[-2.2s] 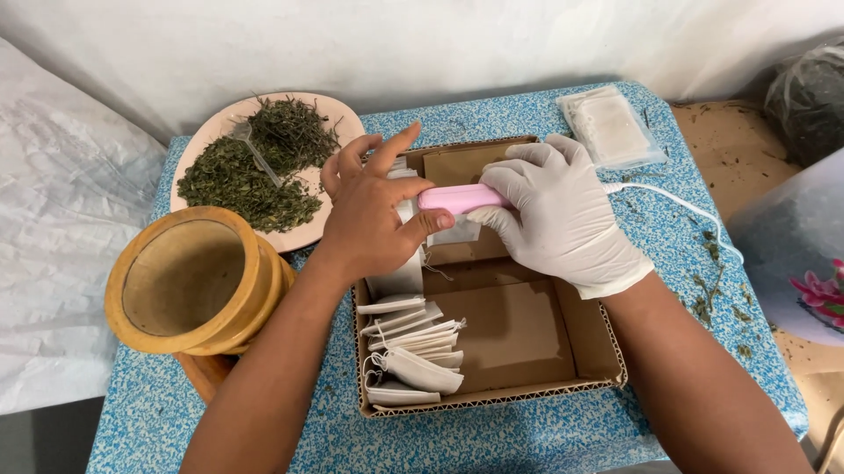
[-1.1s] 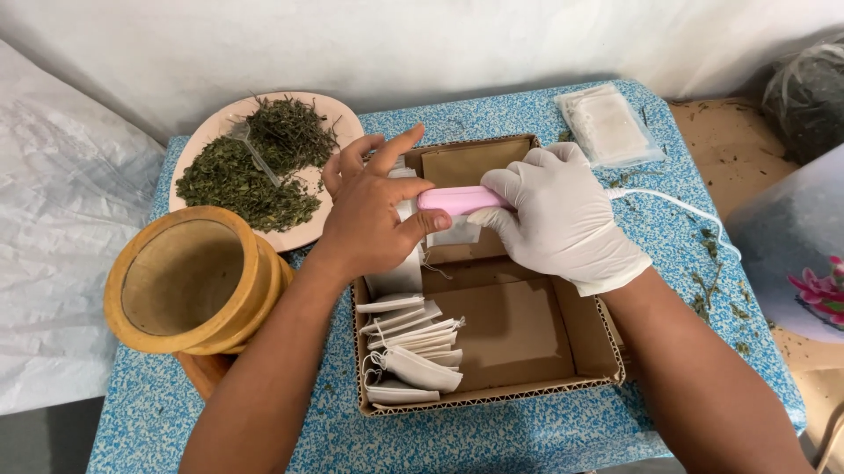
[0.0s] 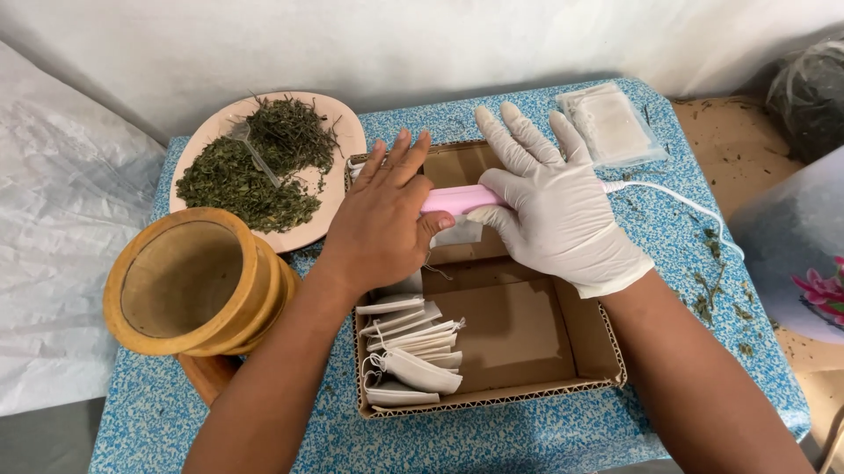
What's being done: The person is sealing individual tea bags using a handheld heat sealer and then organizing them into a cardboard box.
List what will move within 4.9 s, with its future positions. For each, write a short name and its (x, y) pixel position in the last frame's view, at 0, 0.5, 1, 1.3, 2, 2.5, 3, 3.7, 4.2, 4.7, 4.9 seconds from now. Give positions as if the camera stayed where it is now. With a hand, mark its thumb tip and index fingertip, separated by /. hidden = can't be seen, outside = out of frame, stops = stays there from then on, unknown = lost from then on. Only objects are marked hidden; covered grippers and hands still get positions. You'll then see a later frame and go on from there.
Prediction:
pink heat sealer: (481, 199) (483, 198) (484, 199) (484, 199) (483, 196) (511, 217) (565, 248) (610, 206) (627, 202) (607, 218) (622, 221)
white filled tea bag: (458, 232) (463, 230) (462, 230) (460, 230) (463, 227) (487, 247) (513, 269) (522, 254) (536, 254) (529, 257) (529, 257)
left hand: (449, 215)/(419, 210) (453, 213)/(418, 207) (451, 212)/(418, 205) (449, 213)/(418, 202) (455, 223)/(432, 187) (467, 259)/(471, 184) (503, 257)/(520, 215) (510, 240)/(529, 194) (536, 256)/(550, 225) (513, 247)/(522, 193) (574, 260)/(582, 161)
right hand: (471, 210)/(490, 195) (473, 208)/(495, 200) (475, 208)/(498, 197) (479, 207)/(500, 199) (489, 206)/(481, 190) (506, 234)/(501, 206) (545, 270)/(580, 251) (585, 235)/(598, 192) (606, 229)/(610, 182) (580, 249)/(612, 230) (604, 256)/(605, 189)

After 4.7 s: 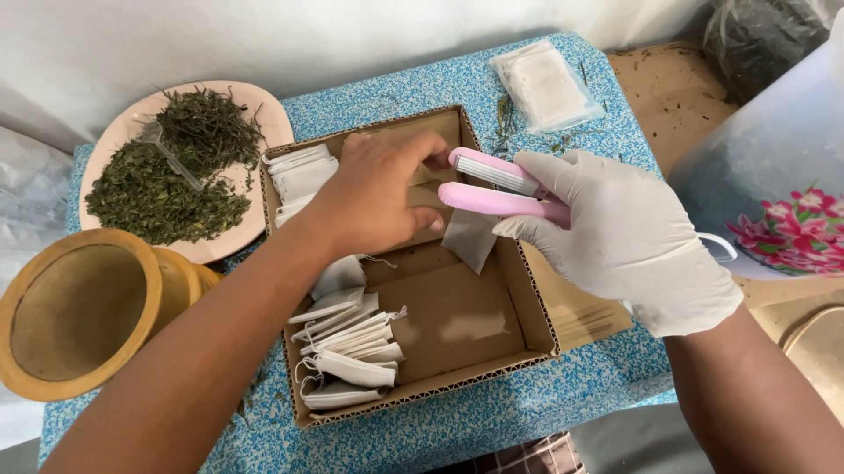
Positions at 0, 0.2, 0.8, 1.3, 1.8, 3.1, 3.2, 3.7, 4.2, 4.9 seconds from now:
pink heat sealer: (521, 191) (535, 193) (666, 225) (653, 237) hidden (604, 268) stops
brown kraft paper pouch: (564, 287) (564, 287) (564, 287) (561, 278) (592, 228) (367, 184) (370, 183) (368, 191) (362, 189) (358, 190)
left hand: (443, 228)/(445, 169) (486, 241)/(491, 132) (599, 227)/(601, 198) (555, 266)/(578, 187) (598, 183)/(599, 180) (412, 241)/(387, 166) (410, 233)/(393, 167) (395, 214)/(372, 170) (358, 206)/(363, 163) (362, 221)/(360, 156)
right hand: (502, 225)/(533, 201) (526, 229)/(522, 159) (641, 252)/(675, 252) (616, 259)/(638, 221) (613, 241)/(635, 188) (381, 174)/(379, 128) (391, 178)/(383, 129) (394, 185)/(376, 140) (389, 171)/(375, 139) (392, 178)/(371, 140)

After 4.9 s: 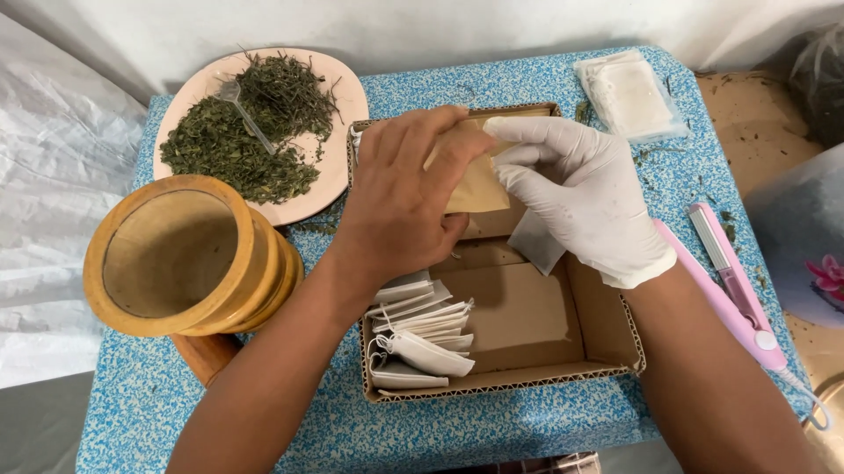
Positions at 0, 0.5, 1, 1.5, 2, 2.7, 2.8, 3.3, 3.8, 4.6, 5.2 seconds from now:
brown kraft paper pouch: (475, 175) (471, 168) (471, 173) (463, 174) (473, 172) (486, 166) (483, 164) (488, 156) (484, 162) (475, 164) (468, 175)
left hand: (457, 208)/(482, 141) (485, 211)/(462, 107) (487, 212)/(466, 104) (493, 214)/(465, 102) (496, 228)/(473, 105) (488, 225)/(469, 113) (482, 220)/(466, 112) (483, 212)/(458, 101) (477, 223)/(456, 110) (476, 216)/(459, 108) (483, 227)/(465, 117)
right hand: (505, 168)/(491, 127) (515, 160)/(509, 128) (515, 168)/(511, 95) (513, 185)/(505, 92) (495, 174)/(507, 94) (515, 165)/(526, 82) (511, 163)/(530, 78) (492, 180)/(522, 83) (495, 175)/(540, 45) (528, 161)/(562, 21) (515, 179)/(547, 32)

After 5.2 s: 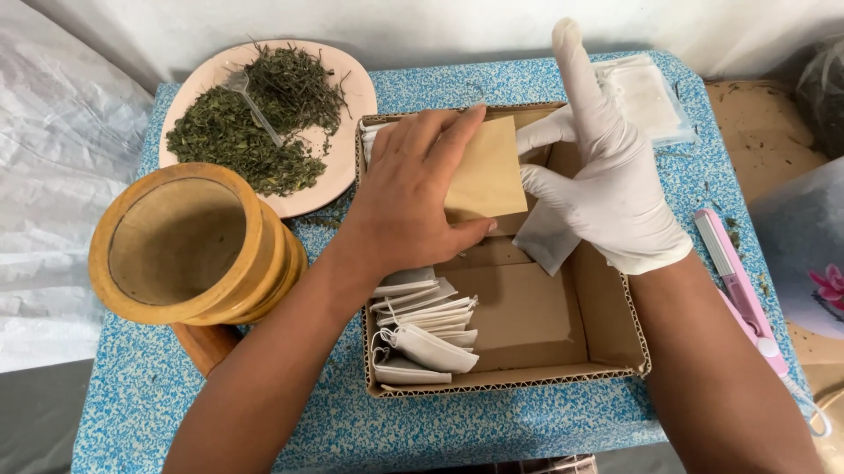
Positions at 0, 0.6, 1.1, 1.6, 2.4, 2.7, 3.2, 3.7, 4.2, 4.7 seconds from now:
white filled tea bag: (546, 238) (546, 238) (546, 238) (546, 238) (554, 234) (538, 137) (546, 141) (560, 140) (550, 147) (538, 132)
brown kraft paper pouch: (480, 170) (478, 173) (477, 168) (476, 160) (497, 189) (495, 198) (488, 195) (483, 195) stops
left hand: (492, 223)/(479, 111) (476, 221)/(486, 110) (480, 219)/(481, 106) (497, 213)/(471, 100) (524, 240)/(488, 131) (519, 284)/(485, 138) (511, 268)/(486, 152) (509, 264)/(478, 146) (507, 264)/(477, 145) (512, 257)/(476, 141)
right hand: (527, 176)/(567, 27) (524, 180)/(534, 61) (508, 180)/(537, 63) (526, 146)/(525, 91) (573, 181)/(559, 192) (577, 113)/(570, 115) (567, 103)/(551, 102) (551, 161)/(569, 84) (528, 168)/(544, 81) (506, 148)/(541, 64)

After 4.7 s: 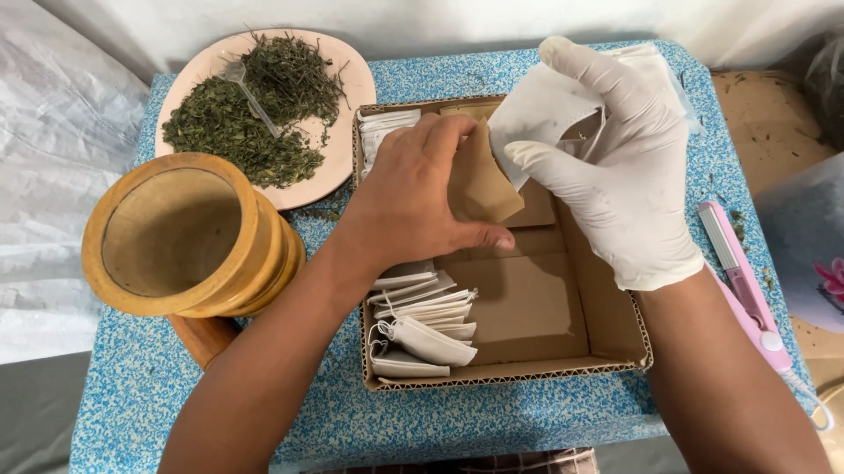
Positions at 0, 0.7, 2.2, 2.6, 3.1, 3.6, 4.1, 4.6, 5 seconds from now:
white filled tea bag: (541, 118) (528, 97) (526, 105) (521, 105) (517, 104) (514, 126) (509, 133) (516, 150) (598, 110)
brown kraft paper pouch: (480, 180) (481, 174) (481, 181) (478, 182) (476, 176) (477, 173) (475, 174) (473, 170) (497, 123)
left hand: (513, 249)/(477, 131) (516, 241)/(474, 142) (513, 248)/(467, 141) (514, 244)/(467, 140) (514, 236)/(467, 133) (513, 234)/(468, 132) (511, 241)/(469, 129) (515, 243)/(475, 129) (508, 222)/(456, 75)
right hand: (507, 137)/(545, 47) (518, 148)/(554, 65) (507, 148)/(554, 64) (491, 163)/(545, 71) (510, 150)/(539, 85) (512, 150)/(535, 96) (505, 156)/(527, 97) (493, 176)/(525, 68) (557, 109)/(653, 31)

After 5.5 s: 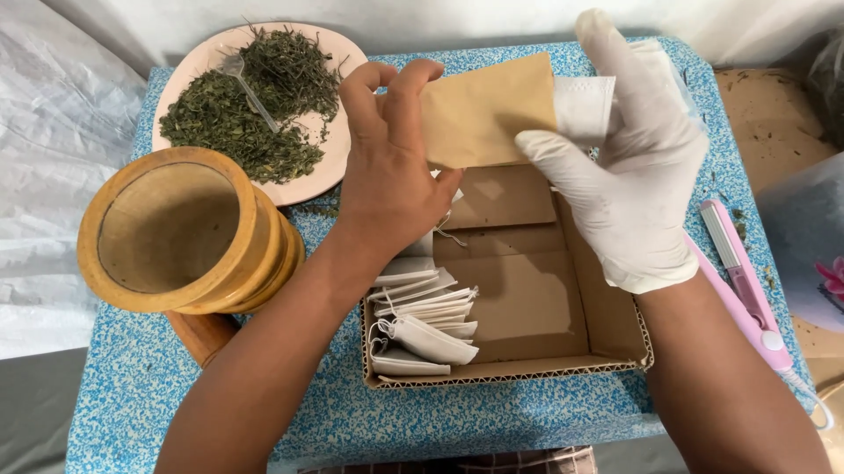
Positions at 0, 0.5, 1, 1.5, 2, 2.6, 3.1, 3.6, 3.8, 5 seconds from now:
brown kraft paper pouch: (488, 112) (502, 130) (503, 133) (516, 136) (501, 168) (497, 157) (472, 176) (478, 179) (481, 176) (483, 168)
left hand: (446, 162)/(436, 73) (466, 182)/(453, 94) (486, 198)/(444, 99) (514, 245)/(471, 100) (474, 218)/(473, 113) (451, 122)/(439, 80) (444, 118)/(439, 82) (519, 219)/(477, 88) (522, 233)/(479, 83) (496, 189)/(459, 100)
right hand: (527, 131)/(597, 24) (509, 155)/(594, 18) (514, 143)/(572, 29) (560, 113)/(625, 19) (523, 146)/(535, 65) (525, 141)/(545, 61) (491, 174)/(495, 94) (510, 168)/(494, 91) (518, 165)/(499, 86) (505, 149)/(527, 76)

